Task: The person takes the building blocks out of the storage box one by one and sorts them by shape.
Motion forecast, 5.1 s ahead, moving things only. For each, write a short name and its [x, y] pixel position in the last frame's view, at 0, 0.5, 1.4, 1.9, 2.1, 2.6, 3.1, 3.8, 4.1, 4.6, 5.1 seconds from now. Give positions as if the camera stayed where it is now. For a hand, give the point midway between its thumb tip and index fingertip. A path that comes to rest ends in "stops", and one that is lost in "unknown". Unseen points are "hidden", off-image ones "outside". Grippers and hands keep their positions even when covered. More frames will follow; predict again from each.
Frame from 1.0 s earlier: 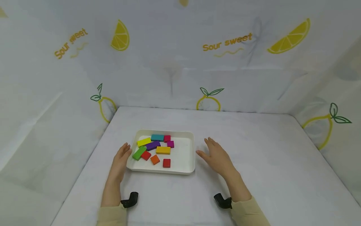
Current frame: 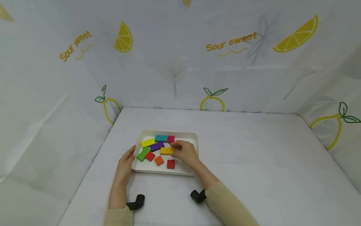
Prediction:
amber rectangular block: [167, 151] [167, 152] [167, 152] [176, 144] [187, 134] [207, 131] [206, 138] stops
right hand: [174, 150] [174, 152] [174, 153] [184, 143] [194, 135] [214, 132] [214, 138] stops

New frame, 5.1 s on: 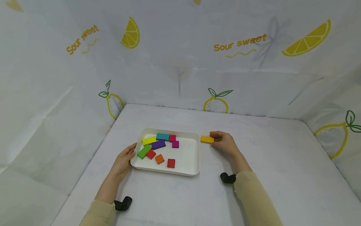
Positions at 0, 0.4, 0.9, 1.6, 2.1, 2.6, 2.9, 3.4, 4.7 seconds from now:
purple rectangular block: [159, 144] [159, 144] [159, 144] [158, 145] [158, 147] [158, 148] [159, 149] [165, 143] [223, 141]
right hand: [215, 139] [205, 132] [173, 139] [165, 144] [165, 147] [164, 147] [165, 148] [171, 142] [230, 142]

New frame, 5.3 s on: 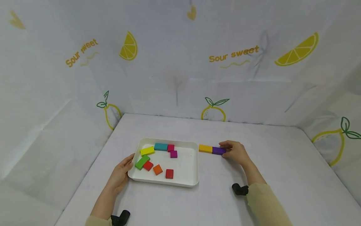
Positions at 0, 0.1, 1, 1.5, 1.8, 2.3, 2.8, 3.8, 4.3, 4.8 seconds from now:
right hand: [226, 150] [226, 150] [226, 149] [219, 141] [192, 139] [151, 154] [148, 160] stops

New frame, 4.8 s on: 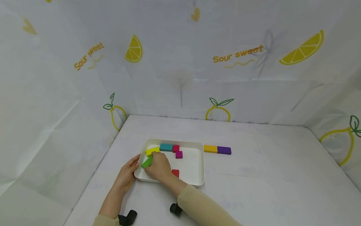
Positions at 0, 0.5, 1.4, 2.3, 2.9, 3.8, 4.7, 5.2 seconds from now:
green rectangular block: [148, 161] [153, 157] [228, 140] [239, 151] stops
right hand: [152, 163] [158, 157] [235, 140] [247, 150] [249, 151] [202, 143] [170, 147] [169, 149]

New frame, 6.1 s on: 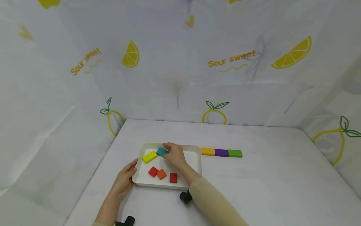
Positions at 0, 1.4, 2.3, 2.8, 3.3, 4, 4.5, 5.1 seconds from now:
teal rectangular block: [162, 152] [162, 153] [182, 146] [212, 144] [246, 146] [251, 155] stops
right hand: [166, 150] [167, 152] [188, 145] [218, 143] [253, 145] [258, 154] [257, 152] [254, 153]

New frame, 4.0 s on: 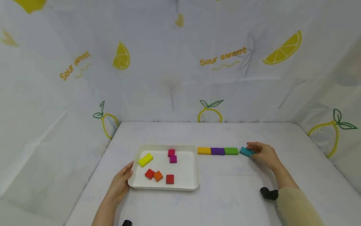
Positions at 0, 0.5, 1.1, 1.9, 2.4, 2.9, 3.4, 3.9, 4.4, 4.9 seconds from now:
right hand: [254, 150] [252, 149] [250, 150] [244, 142] [208, 134] [167, 140] [152, 154] [149, 152] [152, 153] [152, 154]

